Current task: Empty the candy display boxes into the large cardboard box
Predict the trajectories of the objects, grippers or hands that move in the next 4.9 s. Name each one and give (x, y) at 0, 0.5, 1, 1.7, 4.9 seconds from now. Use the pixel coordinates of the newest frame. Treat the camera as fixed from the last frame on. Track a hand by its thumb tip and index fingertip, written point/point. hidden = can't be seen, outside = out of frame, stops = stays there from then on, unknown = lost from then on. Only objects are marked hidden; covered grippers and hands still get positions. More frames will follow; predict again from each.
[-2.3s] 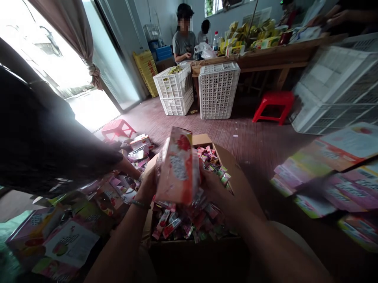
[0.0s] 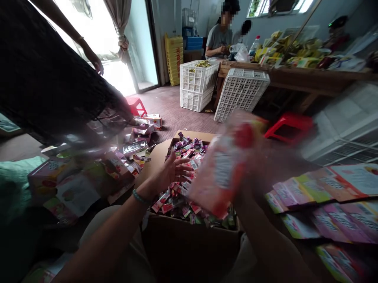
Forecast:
orange and white candy display box: hidden (130, 198) (18, 217) hidden hidden
large brown cardboard box: (192, 197) (192, 197) (192, 197) (192, 197) (198, 183)
bunch of red and pink candy packets: (186, 185) (189, 182) (190, 180) (194, 177) (200, 155)
left hand: (178, 150)/(188, 160) (109, 197)/(95, 170) unknown

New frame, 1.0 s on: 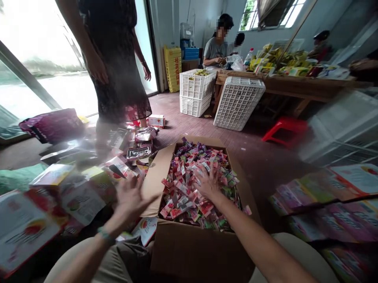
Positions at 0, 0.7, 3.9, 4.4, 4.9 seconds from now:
large brown cardboard box: (201, 203) (201, 203) (203, 187) (200, 192) (202, 188)
bunch of red and pink candy packets: (196, 185) (199, 182) (204, 160) (209, 158) (220, 145)
right hand: (192, 184)/(192, 170) (210, 159)/(209, 154) (247, 188)/(253, 180) (221, 170)/(220, 170) (219, 153)/(223, 158)

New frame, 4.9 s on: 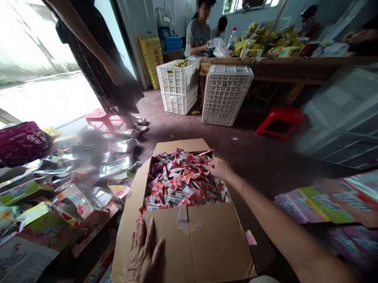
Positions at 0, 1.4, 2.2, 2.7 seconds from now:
large brown cardboard box: (186, 211) (188, 216) (187, 215) (199, 218)
left hand: (156, 240)/(150, 221) (157, 241)/(152, 221) (90, 271)/(99, 269) (146, 251)/(150, 227)
right hand: (203, 165)/(209, 170) (191, 177)/(192, 169) (179, 187)/(186, 174) (180, 187)/(185, 175)

